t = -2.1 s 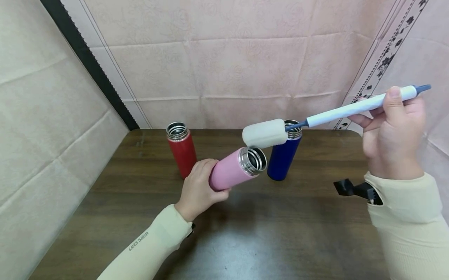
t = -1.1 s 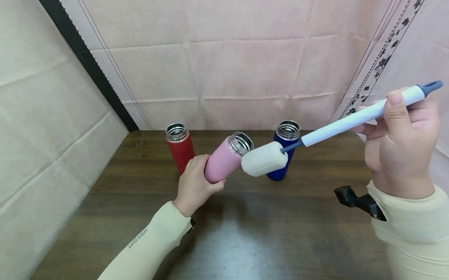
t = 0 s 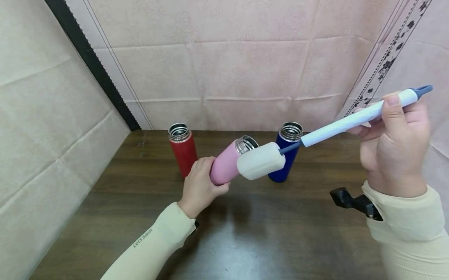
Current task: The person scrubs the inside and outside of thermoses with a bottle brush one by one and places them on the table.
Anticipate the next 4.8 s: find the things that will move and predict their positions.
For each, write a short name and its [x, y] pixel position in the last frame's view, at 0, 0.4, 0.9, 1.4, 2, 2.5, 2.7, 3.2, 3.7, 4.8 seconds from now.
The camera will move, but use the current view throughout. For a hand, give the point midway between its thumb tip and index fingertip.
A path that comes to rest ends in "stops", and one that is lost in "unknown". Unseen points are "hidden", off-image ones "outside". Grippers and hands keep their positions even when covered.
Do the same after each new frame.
pink thermos: [227, 164] [226, 162] [231, 166] [231, 164] [217, 146] [214, 144] [218, 147] [236, 166] [237, 167] [229, 159]
sponge bottle brush with light blue handle: [330, 131] [328, 127] [321, 123] [313, 125] [305, 139] [296, 148] [294, 145] [299, 115] [294, 117] [295, 154]
left hand: [223, 173] [225, 172] [229, 168] [230, 163] [216, 147] [212, 143] [214, 146] [230, 157] [231, 160] [222, 149]
right hand: [386, 98] [390, 97] [384, 95] [370, 99] [354, 112] [338, 115] [339, 110] [351, 88] [344, 96] [336, 116]

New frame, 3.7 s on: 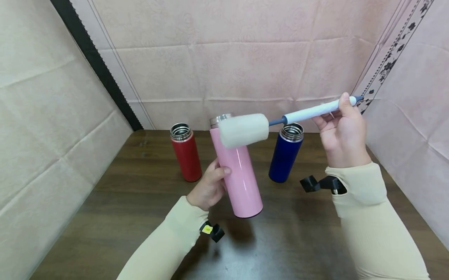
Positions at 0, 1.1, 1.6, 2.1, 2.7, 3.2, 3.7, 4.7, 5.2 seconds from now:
pink thermos: [237, 166] [229, 158] [241, 168] [239, 170] [228, 153] [234, 156] [246, 171] [229, 156] [231, 158]
sponge bottle brush with light blue handle: [295, 117] [295, 153] [308, 114] [304, 122] [297, 159] [301, 145] [306, 119] [295, 162] [302, 144]
left hand: [232, 159] [223, 148] [233, 156] [233, 157] [222, 141] [225, 145] [238, 156] [222, 144] [226, 148]
right hand: [344, 96] [336, 116] [359, 92] [349, 99] [332, 120] [342, 107] [357, 95] [327, 125] [344, 111]

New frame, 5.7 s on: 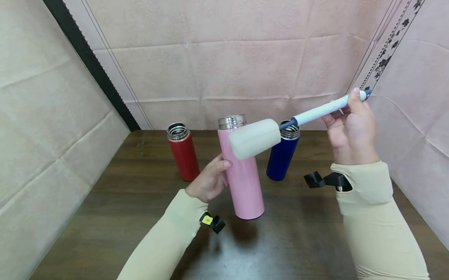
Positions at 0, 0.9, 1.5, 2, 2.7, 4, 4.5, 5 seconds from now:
pink thermos: [241, 168] [225, 156] [230, 167] [240, 174] [224, 158] [239, 172] [224, 156] [212, 142]
sponge bottle brush with light blue handle: [304, 118] [289, 160] [301, 131] [303, 121] [287, 157] [294, 119] [297, 145] [302, 157]
left hand: [235, 154] [220, 145] [227, 152] [234, 157] [217, 143] [231, 153] [212, 139] [195, 127]
right hand: [353, 93] [320, 123] [343, 103] [346, 98] [318, 122] [336, 97] [332, 116] [334, 125]

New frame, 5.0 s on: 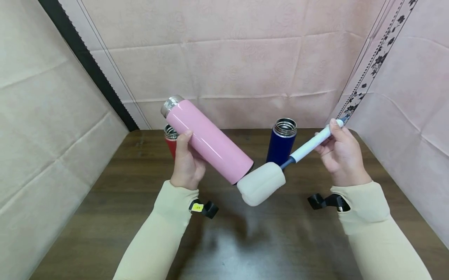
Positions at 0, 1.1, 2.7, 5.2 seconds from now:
pink thermos: [208, 141] [210, 141] [218, 143] [228, 148]
sponge bottle brush with light blue handle: [298, 155] [302, 155] [330, 148] hidden
left hand: [191, 125] [193, 127] [206, 132] [227, 142]
right hand: [330, 122] [336, 126] [378, 126] unknown

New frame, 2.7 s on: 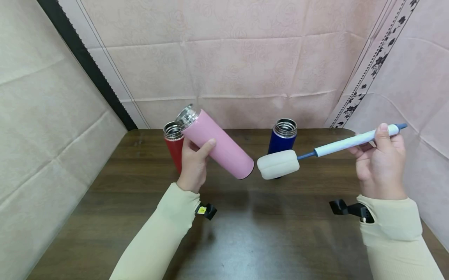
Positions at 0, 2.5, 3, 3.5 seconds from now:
pink thermos: [218, 144] [228, 148] stops
sponge bottle brush with light blue handle: [330, 149] hidden hidden [359, 94]
left hand: [206, 132] [227, 143] [228, 143] [226, 148]

